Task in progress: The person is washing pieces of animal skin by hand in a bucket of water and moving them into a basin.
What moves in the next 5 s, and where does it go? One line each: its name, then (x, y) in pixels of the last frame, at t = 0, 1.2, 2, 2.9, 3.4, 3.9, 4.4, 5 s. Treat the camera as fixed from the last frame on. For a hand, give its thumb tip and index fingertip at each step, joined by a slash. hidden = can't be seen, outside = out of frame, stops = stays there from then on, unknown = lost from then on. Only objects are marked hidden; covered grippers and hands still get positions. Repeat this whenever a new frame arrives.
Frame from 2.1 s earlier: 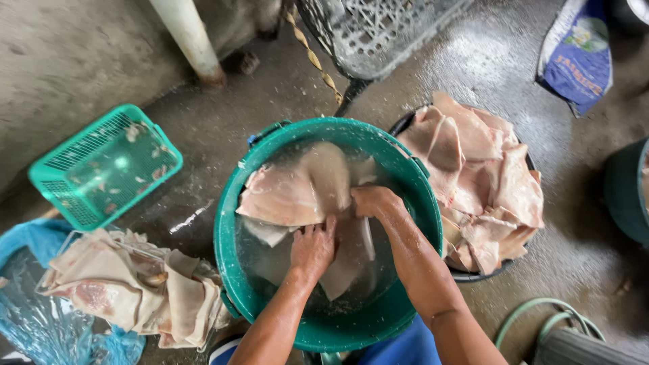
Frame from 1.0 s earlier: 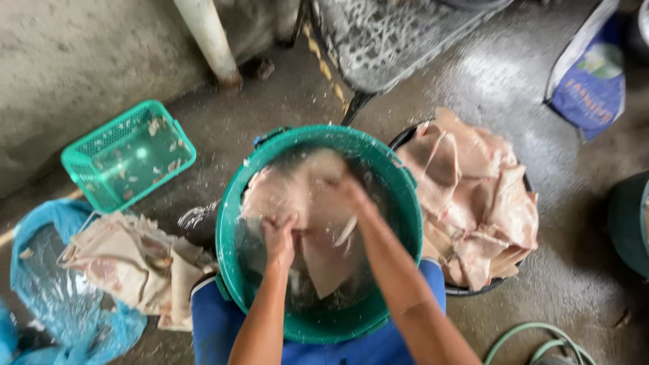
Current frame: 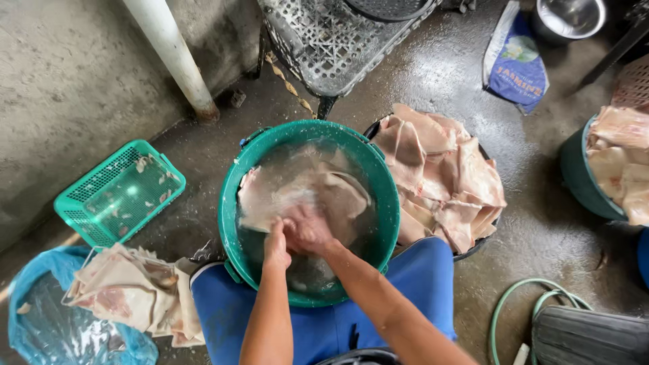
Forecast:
large folded sheet of pale pink skin: (309, 198) (301, 222) (291, 202) (298, 214) (304, 203) (289, 206) (284, 211) (280, 210)
left hand: (276, 216)/(286, 220) (253, 214)/(280, 204) (271, 220)/(281, 219) (266, 221)/(285, 215) (277, 218)/(288, 215) (276, 217)/(279, 217) (259, 226)/(264, 228) (262, 220)/(269, 223)
right hand: (292, 219)/(292, 202) (319, 202)/(312, 198) (294, 202)/(297, 193) (291, 231)/(289, 226) (297, 211)/(300, 205) (320, 182)/(329, 168) (333, 195)/(335, 189) (334, 180)/(344, 175)

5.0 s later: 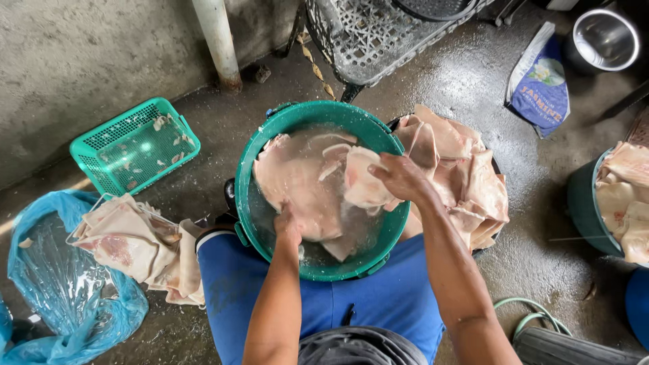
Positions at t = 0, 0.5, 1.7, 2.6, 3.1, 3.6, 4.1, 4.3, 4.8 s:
large folded sheet of pale pink skin: (304, 195) (301, 190) (332, 191) (337, 219) (374, 197) (370, 190) (378, 193) (380, 193) (404, 182)
left hand: (287, 200)/(291, 205) (281, 196)/(289, 199) (326, 201)/(318, 189) (315, 235)/(310, 226) (349, 215)/(353, 201) (355, 201)/(352, 194) (360, 202)/(357, 190) (365, 202)/(362, 189) (389, 188)/(386, 180)
right hand: (373, 170)/(381, 168) (323, 201)/(321, 190) (347, 205)/(349, 188) (365, 239)/(369, 225) (383, 218)/(394, 201) (380, 215)/(395, 211) (382, 215)/(397, 205) (381, 213)/(396, 206) (398, 208)/(415, 195)

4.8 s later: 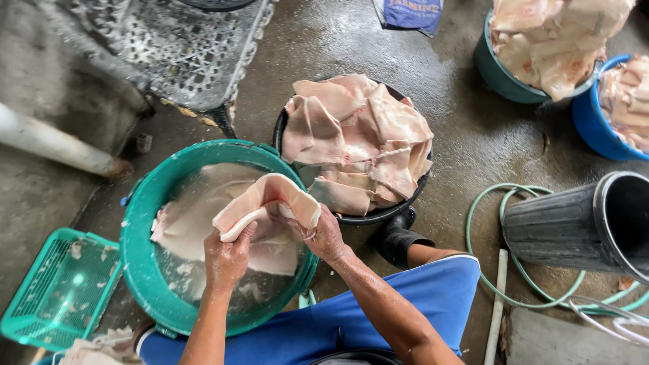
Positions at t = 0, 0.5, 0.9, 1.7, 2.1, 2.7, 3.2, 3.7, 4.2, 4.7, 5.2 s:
large folded sheet of pale pink skin: (269, 206) (319, 169) (341, 161) (336, 171) (333, 153) (340, 177) stops
bunch of pale skin strips: hidden hidden hidden hidden hidden (263, 247) (236, 245) (266, 247) (262, 253) stops
left hand: (253, 223)/(249, 215) (294, 156)/(295, 155) (326, 143)/(315, 144) (338, 179)/(326, 162) (345, 149)/(342, 147) (245, 278)/(235, 253) (224, 247)/(251, 257) (241, 250)/(220, 250) (207, 257)/(217, 253) (200, 273)/(212, 268) (244, 262)/(244, 254)
right hand: (291, 224)/(296, 205) (332, 203)/(347, 190) (356, 180)/(369, 176) (342, 173)/(350, 160) (343, 168)/(342, 159) (268, 244)/(267, 215) (238, 250)/(246, 246) (266, 241)/(270, 238) (264, 237)/(264, 223) (260, 228)/(256, 215) (250, 224)/(254, 215)

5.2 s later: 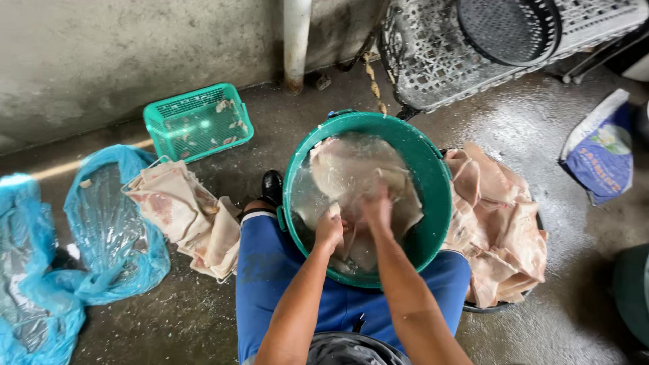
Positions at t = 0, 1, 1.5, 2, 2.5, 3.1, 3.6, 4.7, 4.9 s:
bunch of pale skin strips: (350, 221) (333, 199) (336, 206) (334, 196) (349, 215) (349, 213) (337, 218) (347, 219) (351, 217)
left hand: (339, 217)/(341, 212) (329, 191)/(337, 197) (338, 207)/(336, 208) (336, 208)/(336, 206) (344, 206)/(333, 203) (331, 204)/(320, 200) (320, 211)/(307, 205) (334, 218)/(331, 202) (336, 224)/(332, 197)
right hand: (364, 196)/(368, 192) (345, 231)/(334, 206) (332, 206)/(331, 201) (335, 209)/(336, 195) (384, 200)/(388, 193) (406, 197)/(407, 188) (394, 161)/(399, 150) (389, 154)/(391, 148) (370, 152)/(371, 149)

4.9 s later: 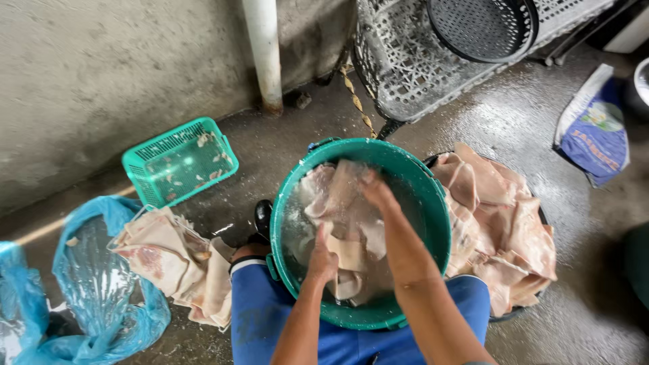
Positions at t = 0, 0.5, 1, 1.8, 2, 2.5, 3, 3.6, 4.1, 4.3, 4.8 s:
bunch of pale skin strips: (345, 243) (344, 232) (332, 232) (351, 228) (366, 214) (403, 209) (397, 249) (413, 259) (460, 282) (472, 251) (434, 239)
left hand: (329, 253)/(323, 225) (330, 230)/(330, 218) (354, 263)/(346, 249) (328, 229)/(324, 215) (350, 194)/(346, 176) (415, 199)/(405, 176) (415, 276)/(398, 224) (407, 260)/(408, 225) (443, 260)/(462, 220) (488, 270)/(530, 232) (451, 260)/(482, 219)
right hand: (360, 174)/(362, 169) (345, 272)/(345, 270) (320, 193)/(316, 191) (374, 205)/(376, 197) (392, 203)/(396, 191) (426, 208)/(423, 186) (400, 243)/(409, 228) (415, 259)/(425, 240) (489, 318)/(495, 241) (428, 280)/(432, 219) (413, 254)/(364, 229)

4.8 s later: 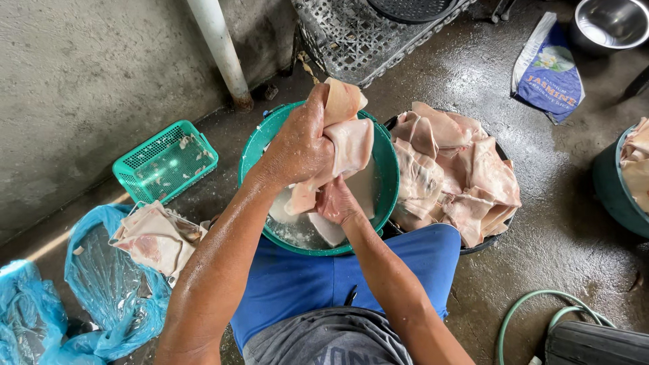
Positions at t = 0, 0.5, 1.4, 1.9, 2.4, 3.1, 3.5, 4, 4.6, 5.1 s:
bunch of pale skin strips: (340, 142) (333, 160) (332, 161) (345, 153) (422, 145) (462, 186) (441, 192) (453, 185) stops
flat cream-colored skin piece: (361, 191) (361, 191) (361, 191) (361, 191) (361, 191) (361, 191) (361, 191) (361, 191) (354, 191) (309, 210)
left hand: (321, 128)/(333, 89) (320, 147)/(327, 112) (319, 150)/(324, 116) (336, 143)/(339, 104) (425, 129)/(436, 93) (476, 171)/(477, 150) (437, 193)/(445, 173) (416, 134)/(417, 119) (307, 216)/(305, 206) (279, 186)/(308, 189)
right hand: (343, 172)/(305, 168) (337, 165)/(319, 162) (326, 181)/(320, 167) (339, 175)/(339, 159) (407, 168)/(401, 154) (466, 204)/(470, 212) (427, 218)/(454, 218) (438, 165)/(445, 157) (323, 217)/(329, 210) (311, 207)/(303, 199)

